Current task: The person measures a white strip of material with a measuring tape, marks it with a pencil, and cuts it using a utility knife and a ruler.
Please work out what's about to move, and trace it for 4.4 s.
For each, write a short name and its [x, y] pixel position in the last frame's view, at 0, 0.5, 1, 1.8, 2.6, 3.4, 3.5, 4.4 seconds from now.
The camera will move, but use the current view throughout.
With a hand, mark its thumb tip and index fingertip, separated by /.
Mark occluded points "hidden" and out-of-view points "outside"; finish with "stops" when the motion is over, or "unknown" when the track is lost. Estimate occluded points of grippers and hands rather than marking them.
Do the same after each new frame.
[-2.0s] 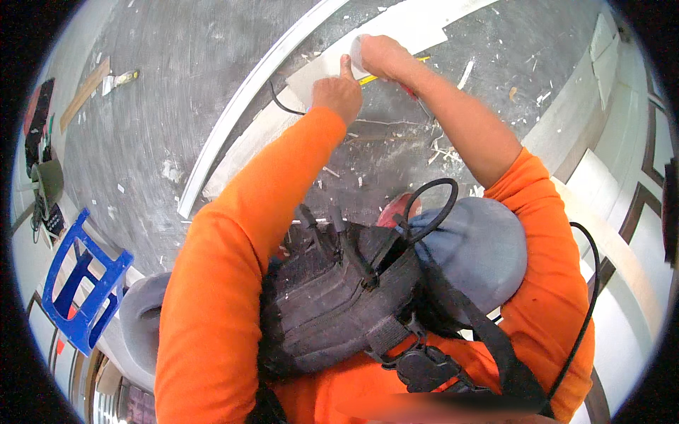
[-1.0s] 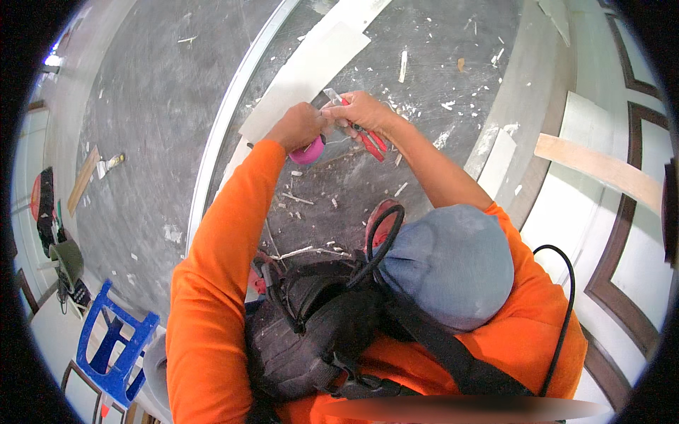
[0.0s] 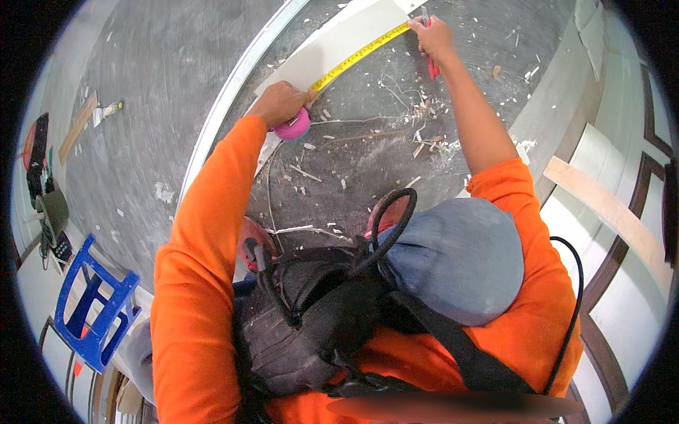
pink tape measure: [292, 125] [295, 123] [294, 123] [297, 121] [294, 121] [286, 113] [283, 115] [294, 104]
red utility knife: [430, 53] [354, 63] [348, 63] [354, 61] [350, 62] [402, 117] [400, 116] [409, 118]
left hand: [315, 92]/[296, 108] [321, 97]/[299, 103] [319, 95]/[297, 104] [317, 93]/[297, 102] [314, 99]/[301, 98] [313, 84]/[299, 101] [314, 85]/[302, 103] [310, 87]/[300, 91]
right hand: [410, 20]/[418, 26] [358, 71]/[359, 68] [357, 70]/[357, 67] [356, 68]/[354, 66] [355, 71]/[354, 70] [396, 87]/[397, 96] [398, 87]/[399, 94] [404, 87]/[400, 97]

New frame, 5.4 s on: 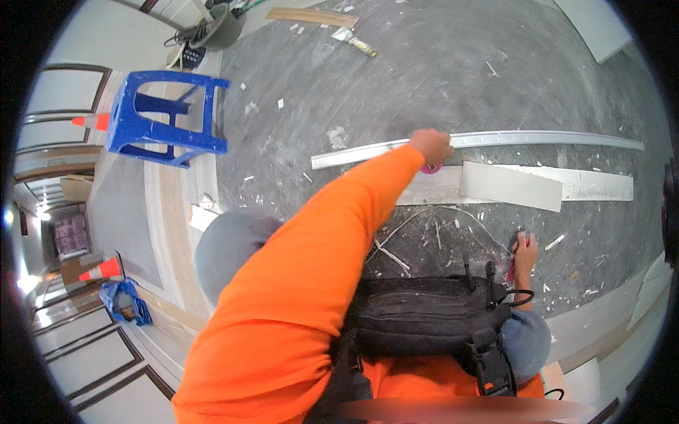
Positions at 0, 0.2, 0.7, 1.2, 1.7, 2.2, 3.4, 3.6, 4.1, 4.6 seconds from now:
pink tape measure: [431, 166] [387, 154] stops
red utility knife: [515, 260] [526, 179] [547, 198] [561, 191] [511, 233] [477, 261] [472, 236] [474, 237] [467, 223] [469, 230]
short white drywall strip with brown back: [511, 185] [511, 185] [511, 185] [511, 185] [511, 185] [511, 185] [512, 182] [513, 182] [492, 163] [495, 170]
steel try square with red handle: hidden hidden [294, 306] [323, 233] [411, 33] [504, 184] [498, 172] [499, 171] [475, 160] [481, 163]
left hand: [452, 154]/[442, 149] [365, 124]/[364, 106] [258, 276]/[258, 279] [279, 274]/[270, 265] [384, 52]/[394, 20] [492, 231]/[518, 216] [495, 165]/[485, 152] [494, 168]/[485, 156] [470, 151]/[457, 144] [474, 155]/[466, 150]
right hand: [522, 233]/[519, 240] [519, 180]/[524, 176] [546, 193]/[551, 195] [560, 196]/[563, 194] [513, 208]/[504, 208] [501, 233]/[488, 230] [489, 213]/[478, 214] [490, 215]/[480, 215] [480, 204]/[473, 206] [482, 205]/[474, 208]

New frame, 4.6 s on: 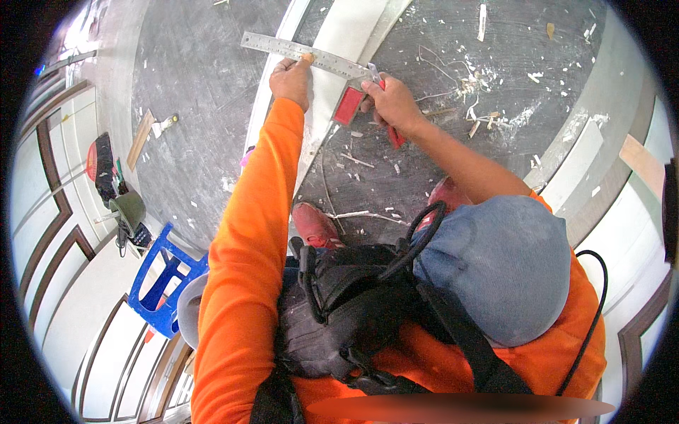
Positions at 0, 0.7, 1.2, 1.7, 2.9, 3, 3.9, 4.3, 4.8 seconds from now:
short white drywall strip with brown back: [345, 37] [343, 38] [343, 37] [347, 38] [344, 34] [344, 34] [369, 28] [361, 26] [358, 20]
steel try square with red handle: [315, 58] [314, 58] [313, 56] [318, 56] [315, 56] [314, 56] [329, 45] [327, 52] [323, 46]
left hand: [310, 55]/[305, 58] [309, 54]/[303, 57] [312, 54]/[301, 57] [313, 54]/[307, 57] [310, 54]/[305, 57] [311, 53]/[305, 56] [328, 47]/[312, 47] [339, 48]/[318, 42] [362, 68]/[328, 43]

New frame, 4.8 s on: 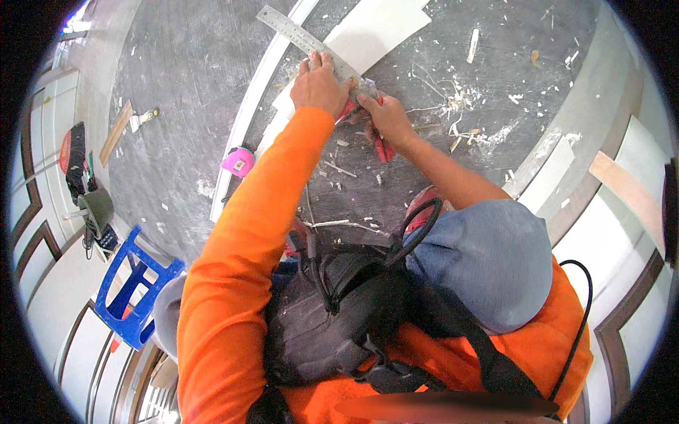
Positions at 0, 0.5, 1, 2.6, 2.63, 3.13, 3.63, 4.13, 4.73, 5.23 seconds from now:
red utility knife: [378, 127] [364, 59] [371, 71] [360, 58] [362, 59] [404, 101] [414, 55] [455, 58] [452, 60] [360, 52]
short white drywall strip with brown back: [369, 38] [369, 38] [369, 38] [369, 38] [369, 38] [369, 38] [352, 46] [391, 38] [338, 54] [345, 62]
steel try square with red handle: [321, 53] [305, 44] [305, 44] [305, 44] [305, 44] [305, 44] [299, 53] [213, 81] [213, 96] [213, 96]
left hand: [352, 79]/[322, 51] [360, 88]/[323, 50] [361, 106]/[329, 52] [364, 107]/[325, 52] [365, 106]/[326, 51] [365, 102]/[324, 49] [325, 100]/[328, 67] [249, 108]/[242, 91] [278, 83]/[280, 79] [285, 87]/[286, 86]
right hand: [365, 96]/[365, 105] [349, 56]/[356, 48] [345, 63]/[353, 52] [346, 59]/[350, 51] [347, 59]/[351, 51] [395, 103]/[397, 97] [401, 29]/[404, 38] [465, 25]/[462, 30] [467, 29]/[453, 24] [356, 36]/[352, 42]

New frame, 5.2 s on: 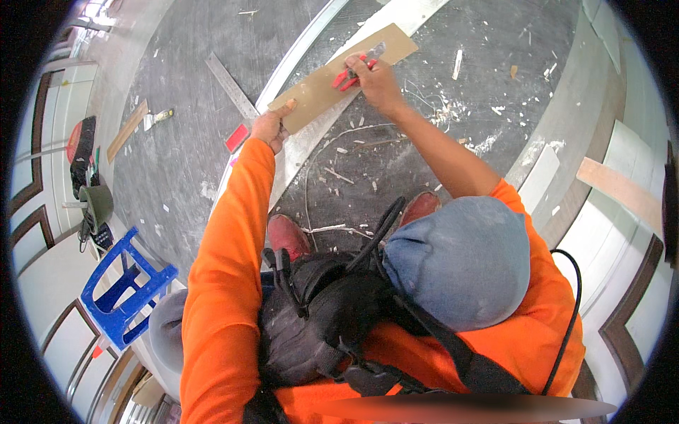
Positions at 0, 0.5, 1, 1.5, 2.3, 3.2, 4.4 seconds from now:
red utility knife: [358, 69] [358, 76] [342, 75] [396, 104] [422, 127] [369, 45] [386, 21]
short white drywall strip with brown back: [345, 77] [368, 51] [368, 48] [382, 61] [373, 81] [342, 31] [323, 32]
small brown-backed drywall offcut: hidden [313, 75] [309, 75] [274, 65] [257, 97] stops
left hand: [291, 100]/[291, 102] [303, 69]/[295, 69] [300, 74]/[290, 71] [255, 57]/[249, 66] [359, 60]/[356, 56] [346, 47]/[335, 42] [325, 49]/[323, 29]
right hand: [355, 54]/[351, 61] [348, 70]/[353, 69] [341, 78]/[345, 76] [385, 103]/[396, 101] [409, 105]/[412, 110] [367, 51]/[370, 36] [363, 4]/[372, 19]

